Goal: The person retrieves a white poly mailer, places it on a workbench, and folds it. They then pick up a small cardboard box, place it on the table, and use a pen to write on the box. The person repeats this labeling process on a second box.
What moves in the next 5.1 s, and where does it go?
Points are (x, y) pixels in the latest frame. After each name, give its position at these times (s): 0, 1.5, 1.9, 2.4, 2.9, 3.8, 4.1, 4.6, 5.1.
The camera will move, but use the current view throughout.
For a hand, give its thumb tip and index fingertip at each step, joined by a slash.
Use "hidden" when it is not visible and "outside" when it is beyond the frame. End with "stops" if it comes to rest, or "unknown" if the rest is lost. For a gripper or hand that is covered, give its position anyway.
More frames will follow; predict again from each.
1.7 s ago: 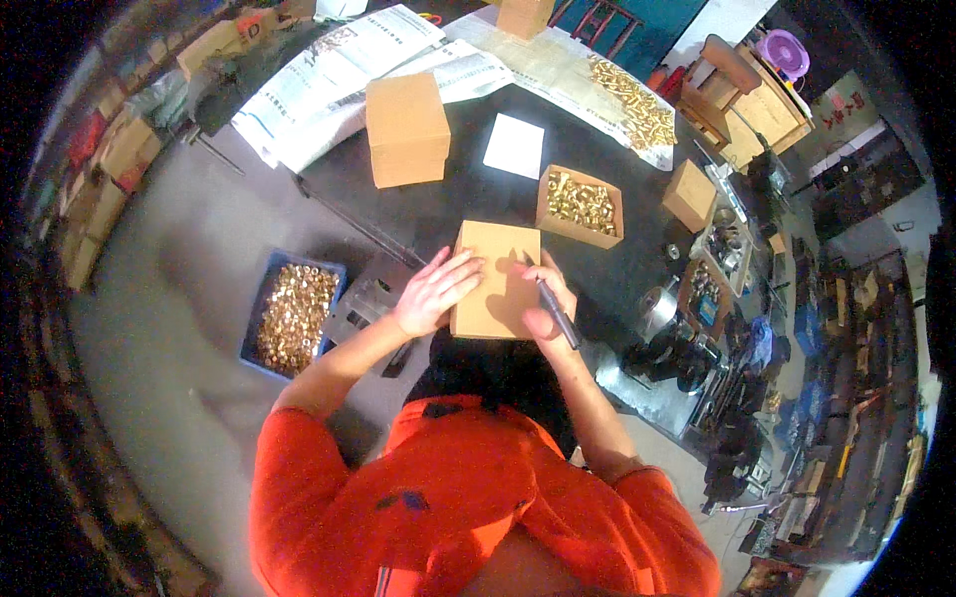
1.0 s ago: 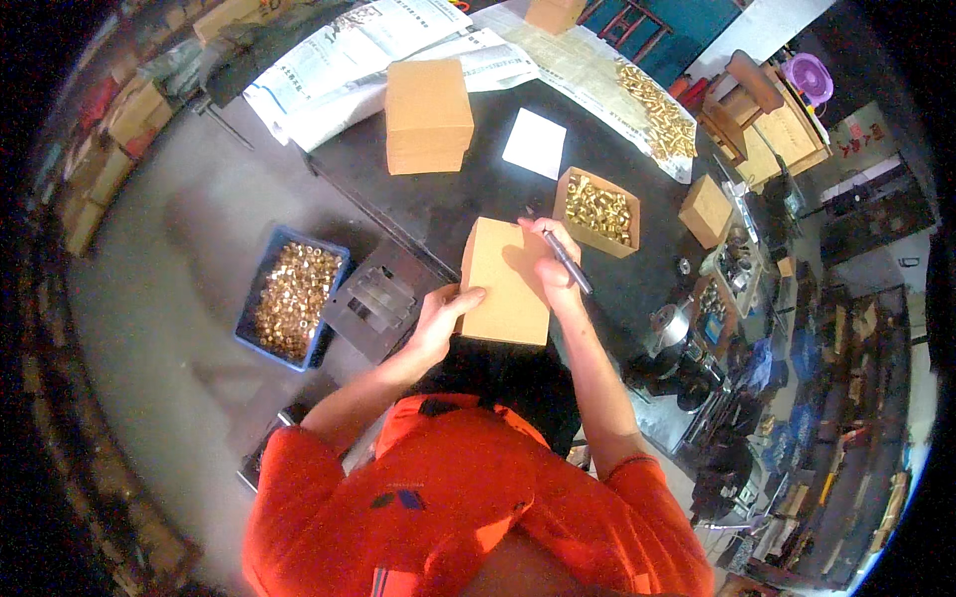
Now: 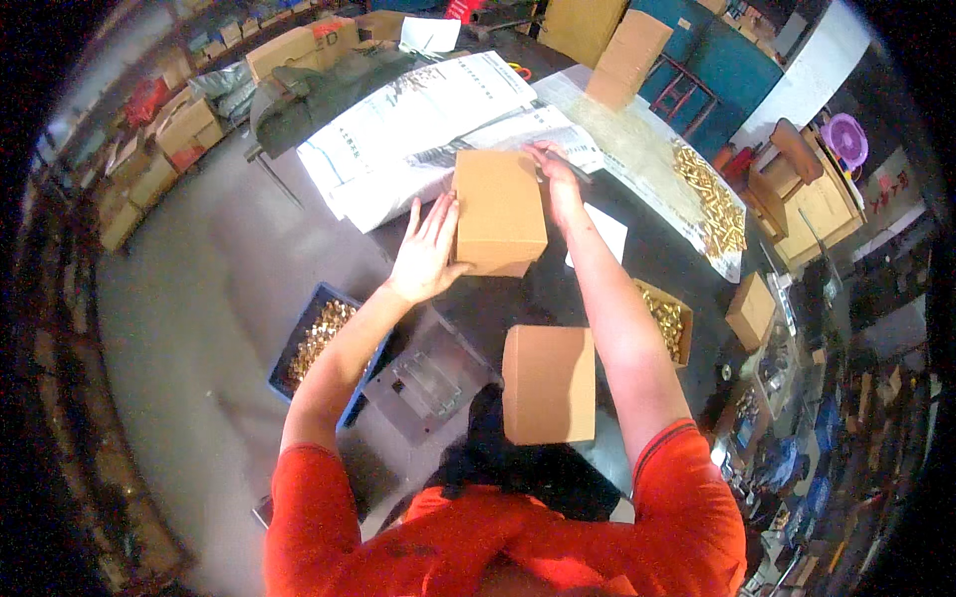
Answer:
gray marker pen: (568, 164) (656, 317) (663, 354) (708, 405) (677, 419) (664, 437) (666, 435) (674, 431) (677, 428)
small closed cardboard box: (499, 204) (584, 378) (587, 402) (591, 376) (583, 379) (584, 392) stops
left hand: (468, 265)/(456, 197) (555, 399)/(558, 352) (561, 417)/(558, 364) (565, 401)/(556, 327) (566, 403)/(557, 336) (567, 414)/(562, 350) stops
right hand: (539, 160)/(539, 144) (616, 303)/(614, 289) (628, 329)/(625, 322) (673, 406)/(650, 382) (622, 412)/(620, 392) (619, 417)/(610, 410) (622, 415)/(613, 411) (629, 416)/(620, 406) (629, 413)/(626, 401)

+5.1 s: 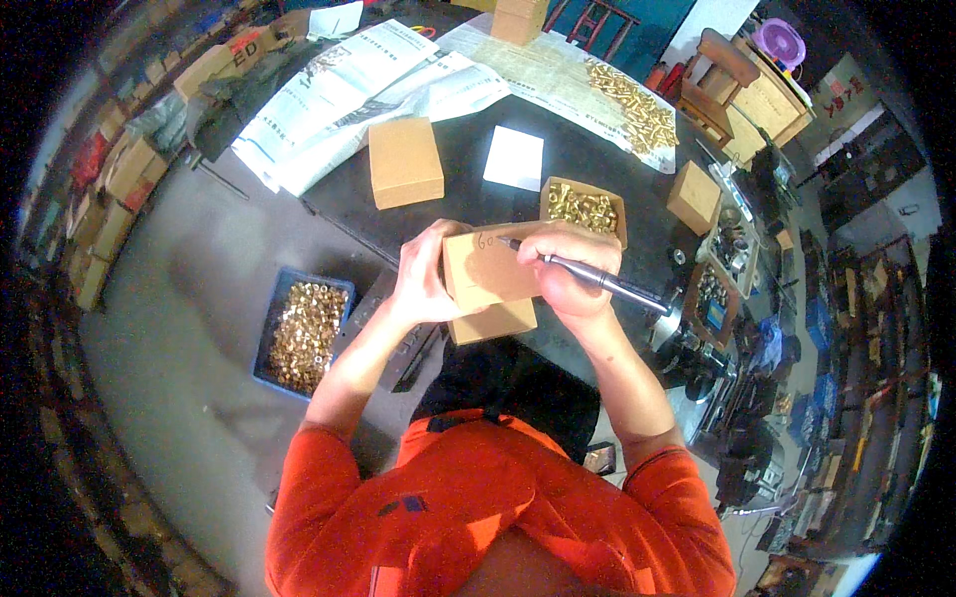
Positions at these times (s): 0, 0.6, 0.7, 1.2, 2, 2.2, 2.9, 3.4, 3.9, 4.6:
gray marker pen: (593, 275) (600, 274) (596, 276) (606, 275) (609, 270) (612, 271) (594, 298) (593, 293) (605, 296) (614, 289)
right hand: (535, 266)/(530, 257) (539, 262)/(535, 252) (537, 262)/(534, 255) (547, 254)/(542, 256) (553, 250)/(551, 250) (557, 254)/(550, 252) (536, 286)/(532, 275) (535, 285)/(531, 281) (545, 275)/(540, 279) (557, 274)/(549, 277)

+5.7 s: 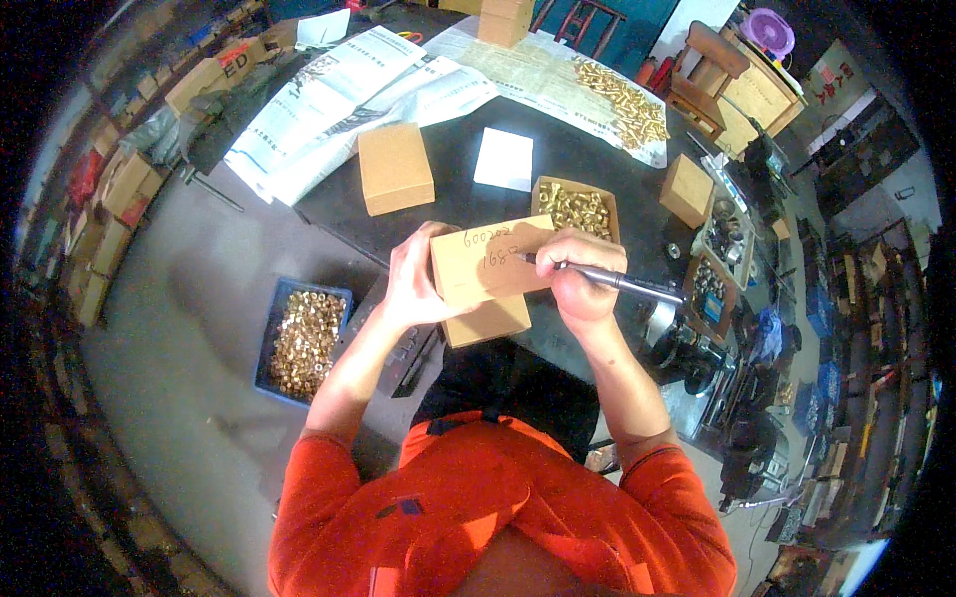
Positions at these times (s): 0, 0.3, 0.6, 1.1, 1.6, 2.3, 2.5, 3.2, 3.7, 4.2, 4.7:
gray marker pen: (609, 278) (610, 276) (615, 273) (635, 267) (588, 253) (582, 309) (578, 313) (566, 276) (573, 283) (622, 251) (417, 126)
small closed cardboard box: hidden (493, 261) (493, 260) (494, 260) (496, 262) (500, 310) (496, 312) (486, 276) (481, 278) stops
right hand: (559, 268)/(548, 267) (560, 275)/(548, 271) (564, 270)/(550, 266) (605, 260)/(588, 245) (581, 244)/(557, 220) (583, 304)/(570, 293) (576, 314)/(568, 298) (569, 275)/(553, 267) (561, 283)/(539, 271) (564, 254)/(550, 250) (439, 138)/(431, 122)

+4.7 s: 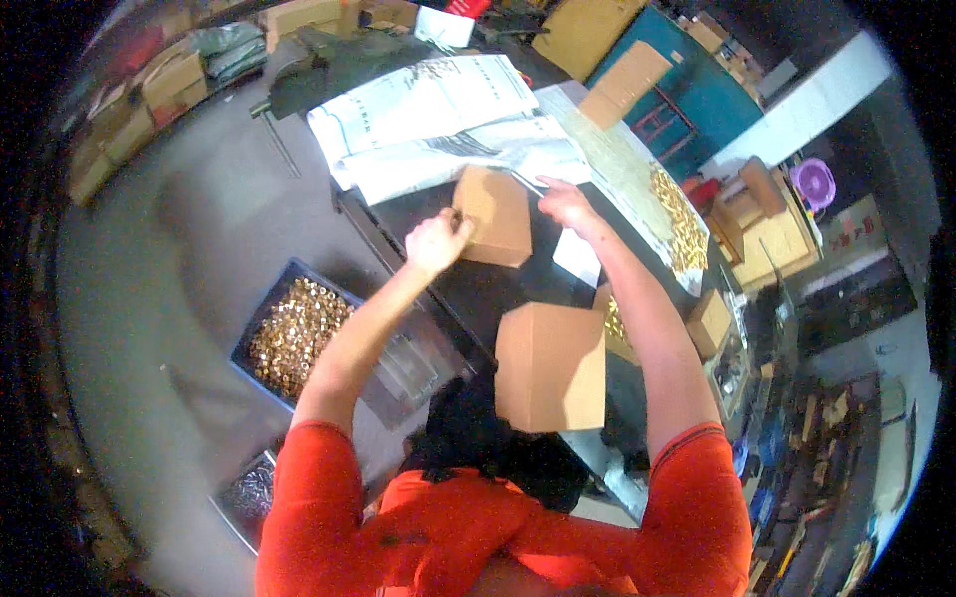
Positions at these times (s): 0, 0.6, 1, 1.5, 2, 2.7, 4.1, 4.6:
gray marker pen: (524, 182) (495, 194) (463, 227) (439, 240) (431, 215) (634, 383) (670, 337) (785, 401)
small closed cardboard box: (493, 216) (479, 238) (452, 267) (439, 290) (435, 294) (577, 407) (615, 372) (620, 358)
left hand: (475, 222)/(454, 216) (456, 251)/(432, 247) (425, 269)/(427, 270) (409, 290)/(418, 285) (394, 303)/(405, 289) (540, 412)/(547, 403) (588, 408)/(608, 311) (590, 392)/(598, 309)
right hand: (542, 204)/(537, 183) (510, 218)/(502, 209) (484, 249)/(478, 224) (457, 262)/(445, 243) (468, 266)/(447, 207) (639, 439)/(619, 358) (660, 391)/(641, 356) (751, 418)/(730, 416)

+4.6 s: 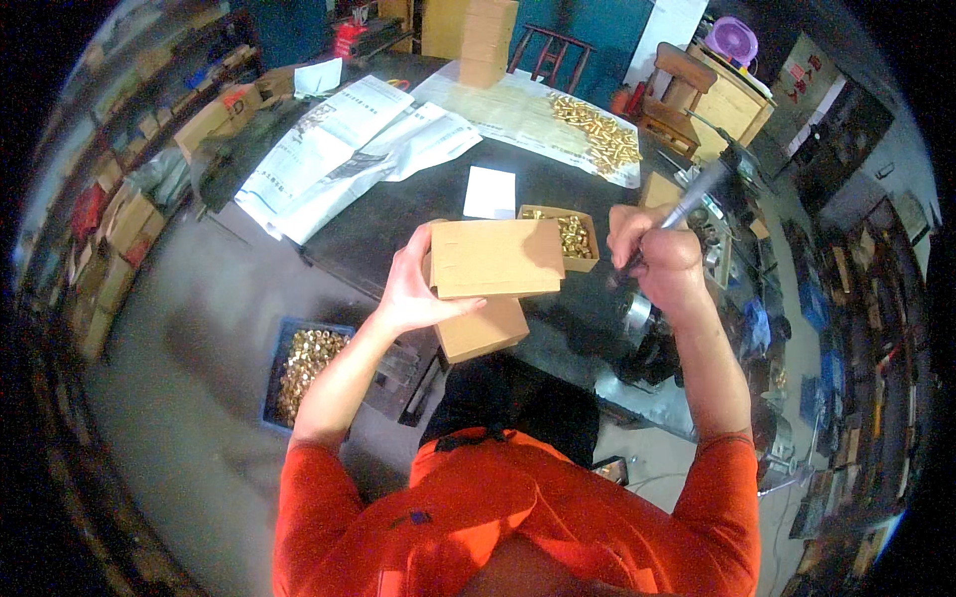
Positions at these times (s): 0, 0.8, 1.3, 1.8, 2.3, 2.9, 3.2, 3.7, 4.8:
gray marker pen: (680, 210) (585, 212) (582, 221) (582, 222) (597, 211) (601, 220) (598, 217) (605, 220) (620, 218)
right hand: (647, 247)/(621, 256) (520, 232)/(502, 230) (516, 233)/(501, 234) (511, 236)/(499, 231) (526, 232)/(508, 234) (529, 229)/(514, 230) (532, 227)/(515, 228) (540, 228)/(520, 228) (555, 225)/(537, 222)

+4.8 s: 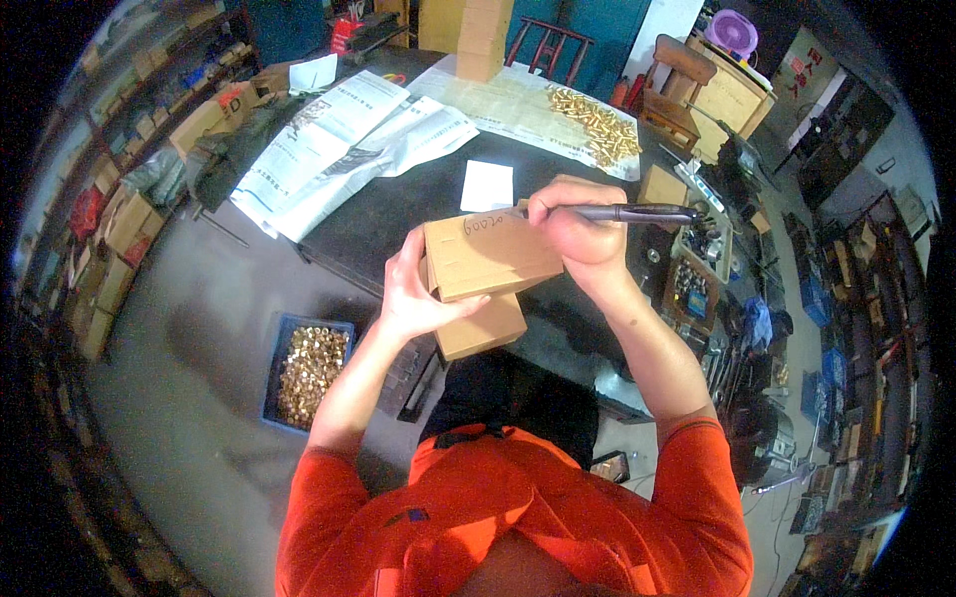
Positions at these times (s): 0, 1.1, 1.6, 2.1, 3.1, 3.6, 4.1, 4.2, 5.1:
gray marker pen: (620, 213) (602, 245) (616, 237) (613, 236) (629, 223) (625, 214) (663, 228) (705, 248) (577, 264)
small closed cardboard box: (491, 254) (489, 252) (491, 253) (491, 253) (491, 253) (491, 253) (494, 252) (495, 253) (511, 312)
right hand: (553, 221)/(535, 218) (533, 259)/(515, 255) (542, 255)/(524, 251) (546, 249)/(531, 246) (559, 241)/(542, 241) (562, 245)/(543, 247) (621, 239)/(599, 230) (653, 250)/(629, 231) (602, 319)/(551, 271)

